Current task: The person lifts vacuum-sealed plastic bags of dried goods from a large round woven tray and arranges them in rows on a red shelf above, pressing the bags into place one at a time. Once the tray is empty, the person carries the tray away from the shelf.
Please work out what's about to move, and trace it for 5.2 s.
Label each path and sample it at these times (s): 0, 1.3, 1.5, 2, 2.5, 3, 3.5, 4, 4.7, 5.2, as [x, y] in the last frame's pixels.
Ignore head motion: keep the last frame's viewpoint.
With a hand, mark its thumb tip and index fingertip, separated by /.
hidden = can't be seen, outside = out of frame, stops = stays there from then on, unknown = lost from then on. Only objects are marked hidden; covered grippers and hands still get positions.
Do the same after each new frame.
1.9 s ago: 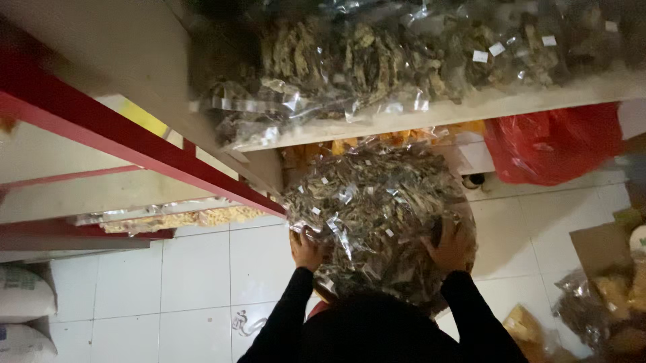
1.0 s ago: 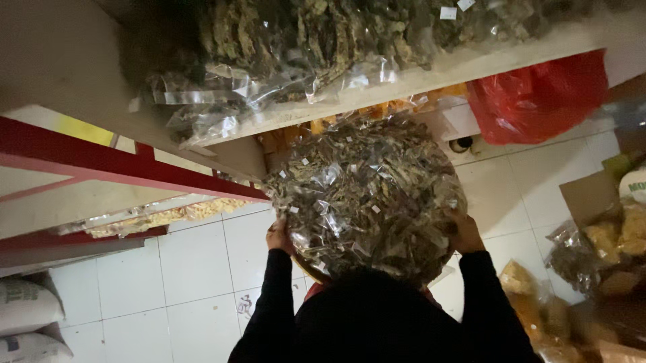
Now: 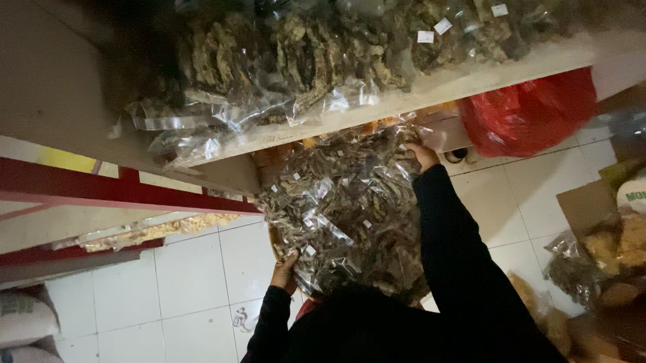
clear bag of dried goods: [315, 242] [351, 36] [371, 40] [375, 34] [371, 34] [376, 35] [369, 51] [359, 26] [361, 41] [361, 41]
clear bag of dried goods: [396, 156] [501, 21] [472, 15] outside [498, 7] [481, 7] [512, 11] [512, 4] [501, 12] [501, 12]
left hand: [296, 250]/[298, 246] [350, 44]/[332, 43] [393, 61]/[382, 38] [400, 84]/[397, 27] [406, 84]/[389, 24] [408, 95]/[429, 50] [398, 83]/[403, 48] [409, 67]/[390, 4] [392, 104]/[403, 29] [320, 221]/[302, 204]
right hand: [400, 135]/[405, 137] [525, 49]/[536, 9] outside outside outside [457, 50]/outside [490, 74]/[460, 50] [453, 33]/[431, 1] [425, 73]/outside [410, 223]/[428, 206]

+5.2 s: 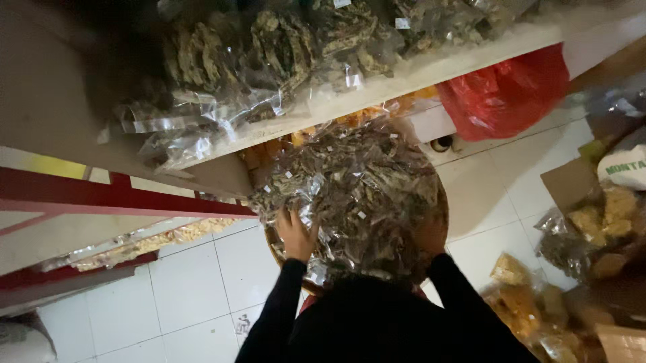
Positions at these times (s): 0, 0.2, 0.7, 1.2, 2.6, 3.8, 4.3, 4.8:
clear bag of dried goods: hidden hidden [410, 235] [421, 239] [509, 124] outside outside outside
clear bag of dried goods: hidden hidden [309, 200] [303, 211] [331, 197] [369, 160] [437, 130] [548, 140]
left hand: [316, 217]/[297, 201] [327, 243]/[299, 227] [330, 209]/[308, 200] [313, 224]/[303, 206] [317, 235]/[315, 204] [331, 200]/[333, 183] [374, 169]/[376, 157] [446, 170]/[461, 150]
right hand: [404, 212]/[420, 194] [394, 227]/[409, 208] [415, 247]/[405, 230] [433, 233]/[436, 232] [533, 115]/[528, 80] outside outside [531, 149]/[522, 91]

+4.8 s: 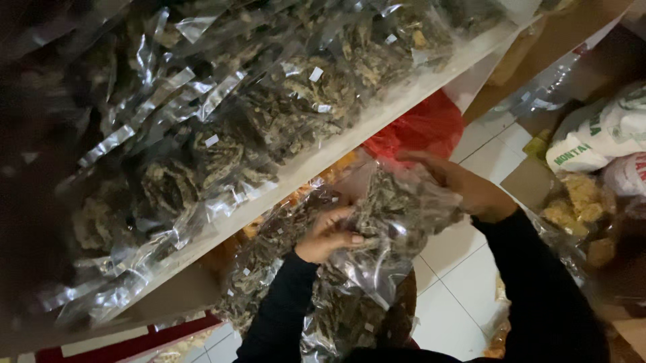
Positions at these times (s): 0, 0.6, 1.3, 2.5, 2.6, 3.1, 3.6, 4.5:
clear bag of dried goods: [404, 210] [468, 15] [459, 5] hidden hidden hidden hidden hidden
clear bag of dried goods: [368, 262] [317, 230] [391, 194] [453, 39] [451, 37] hidden hidden hidden
left hand: [360, 241]/[370, 216] [299, 248]/[301, 219] [381, 221]/[379, 203] [309, 301]/[306, 293] [308, 301]/[306, 293] [308, 308]/[285, 299] [306, 342]/[301, 317] [280, 308]/[278, 301]
right hand: [419, 204]/[396, 155] [503, 15]/[496, 6] [441, 228]/[422, 182] [460, 56]/[473, 6] [444, 62]/[465, 11] [409, 155]/[435, 129] [341, 235]/[350, 214] [366, 268]/[348, 252]

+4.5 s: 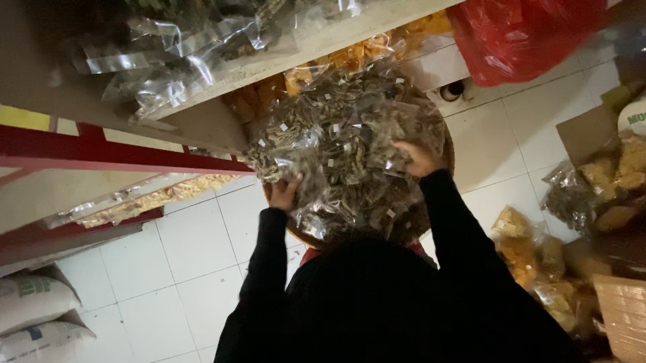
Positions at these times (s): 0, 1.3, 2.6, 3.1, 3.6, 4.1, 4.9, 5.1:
clear bag of dried goods: [288, 161] outside outside outside outside outside stops
clear bag of dried goods: [404, 136] outside outside outside outside outside stops
left hand: [306, 174]/[303, 168] outside [249, 10]/outside [275, 9]/outside [293, 22]/outside [257, 59]/outside [297, 171]/[267, 182] [299, 177]/[278, 187]
right hand: [404, 161]/[390, 141] outside outside outside outside [390, 14]/outside [391, 180]/[409, 149] [385, 186]/[401, 157]

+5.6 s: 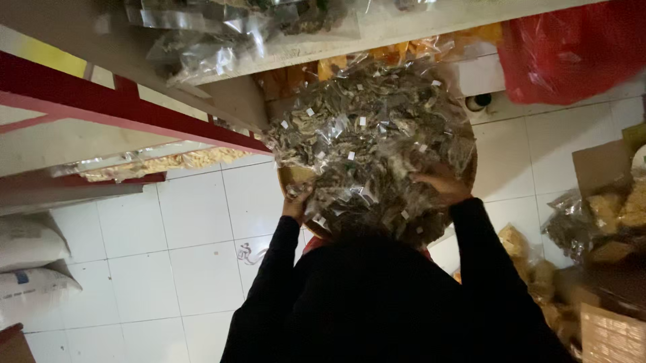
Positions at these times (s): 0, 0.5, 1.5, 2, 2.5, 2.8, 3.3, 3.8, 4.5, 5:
clear bag of dried goods: [328, 202] [326, 193] [327, 178] [130, 46] outside outside outside outside outside outside
clear bag of dried goods: [409, 166] [371, 187] [362, 180] outside outside outside outside outside stops
left hand: [313, 183]/[308, 183] [321, 195]/[315, 195] [327, 191]/[330, 177] [170, 89]/[148, 52] outside outside outside outside [307, 162]/[291, 149] [335, 199]/[309, 172]
right hand: [416, 173]/[416, 158] [379, 179]/[391, 190] [366, 205]/[373, 164] [345, 29]/outside outside outside [318, 62]/outside outside [468, 107]/[477, 100] [399, 194]/[408, 183]

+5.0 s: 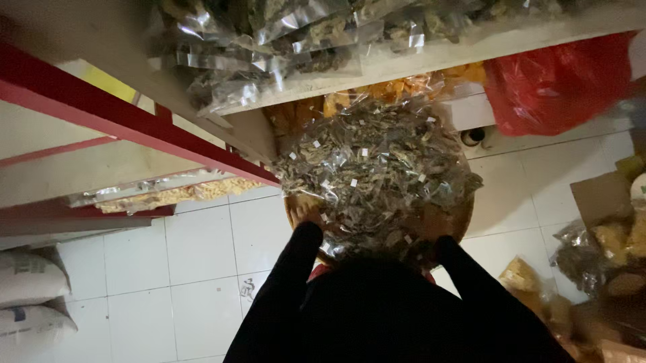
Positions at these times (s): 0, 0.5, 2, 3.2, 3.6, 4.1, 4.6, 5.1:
clear bag of dried goods: hidden [339, 223] [320, 205] outside outside outside outside outside
clear bag of dried goods: hidden [400, 226] [463, 110] outside outside outside outside outside
left hand: [341, 228]/[315, 202] [340, 229]/[335, 206] [288, 208]/[286, 207] [414, 45]/outside [415, 38]/outside [434, 9]/outside [448, 18]/outside [446, 27]/outside
right hand: [403, 222]/[412, 212] [390, 231]/[393, 228] [509, 130]/[513, 127] outside outside outside outside [557, 23]/outside

